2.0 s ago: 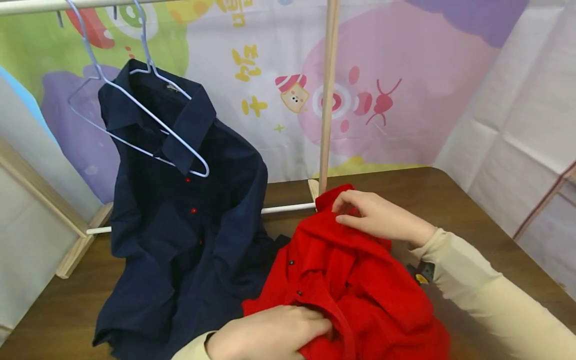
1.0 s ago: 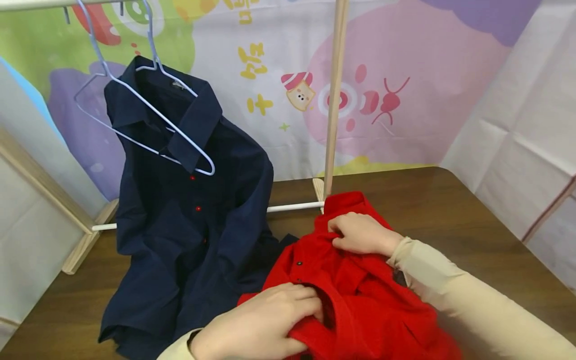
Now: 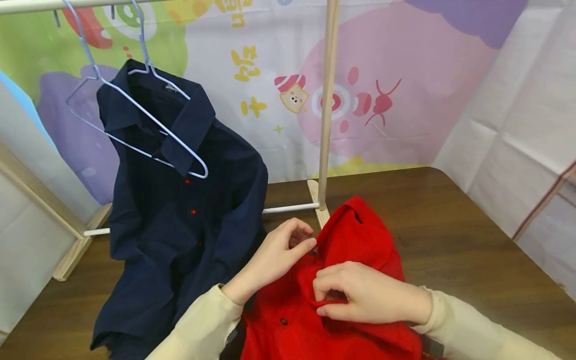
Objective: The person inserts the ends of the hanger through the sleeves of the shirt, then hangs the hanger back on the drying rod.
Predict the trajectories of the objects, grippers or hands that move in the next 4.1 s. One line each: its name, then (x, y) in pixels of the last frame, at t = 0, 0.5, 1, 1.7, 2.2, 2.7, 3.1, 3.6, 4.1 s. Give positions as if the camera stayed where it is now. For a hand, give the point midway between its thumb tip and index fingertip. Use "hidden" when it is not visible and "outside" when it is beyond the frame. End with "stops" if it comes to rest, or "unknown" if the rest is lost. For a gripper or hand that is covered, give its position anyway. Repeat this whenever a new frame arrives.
red button-up shirt: (328, 325) (329, 330) (329, 301) (332, 291) (335, 293) (335, 312) (338, 317) (357, 290) (354, 278)
left hand: (310, 235) (323, 234) (316, 223) (307, 216) (305, 216) (324, 230) (317, 222) (286, 205) (274, 205)
right hand: (320, 302) (309, 307) (332, 228) (331, 204) (340, 213) (332, 256) (340, 272) (396, 213) (402, 180)

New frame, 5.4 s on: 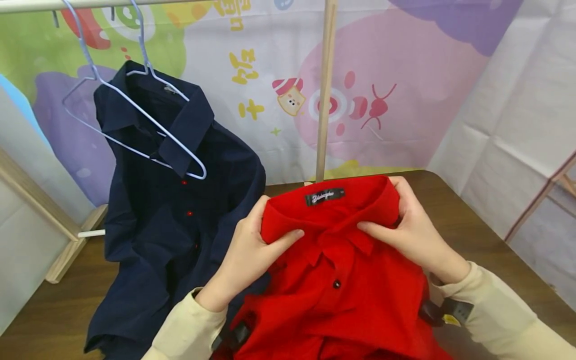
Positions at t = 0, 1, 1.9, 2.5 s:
red button-up shirt: (335, 288) (333, 290) (366, 266) (341, 252)
left hand: (291, 219) (295, 227) (268, 220) (207, 199)
right hand: (360, 204) (348, 216) (434, 187) (422, 171)

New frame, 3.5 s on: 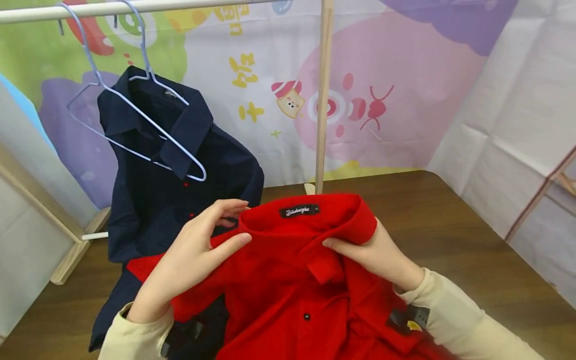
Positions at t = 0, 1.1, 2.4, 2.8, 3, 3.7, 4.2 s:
left hand: (247, 219) (260, 215) (254, 214) (247, 216) (235, 215) (138, 122) (111, 89)
right hand: (323, 226) (337, 201) (344, 197) (345, 196) (346, 197) (343, 198) (340, 200)

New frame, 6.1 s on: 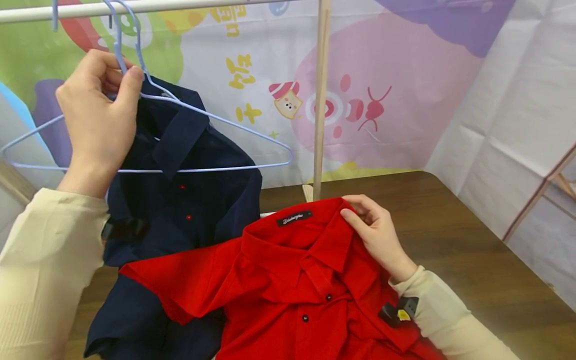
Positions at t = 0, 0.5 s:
light blue wire hanger: (142, 130) (192, 145)
left hand: (142, 76) (157, 94)

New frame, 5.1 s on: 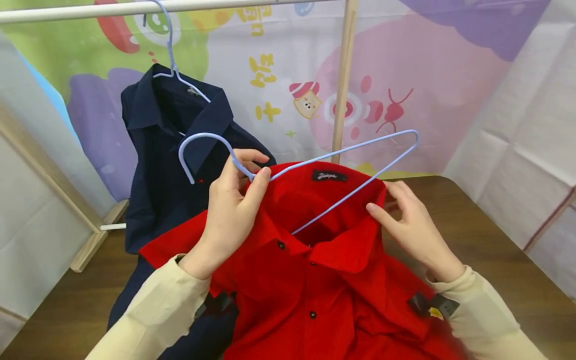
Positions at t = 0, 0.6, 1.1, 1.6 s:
light blue wire hanger: (290, 200) (286, 210) (286, 213) (289, 217)
left hand: (266, 166) (259, 180) (259, 187) (260, 202)
right hand: (366, 193) (387, 171) (386, 169) (379, 174)

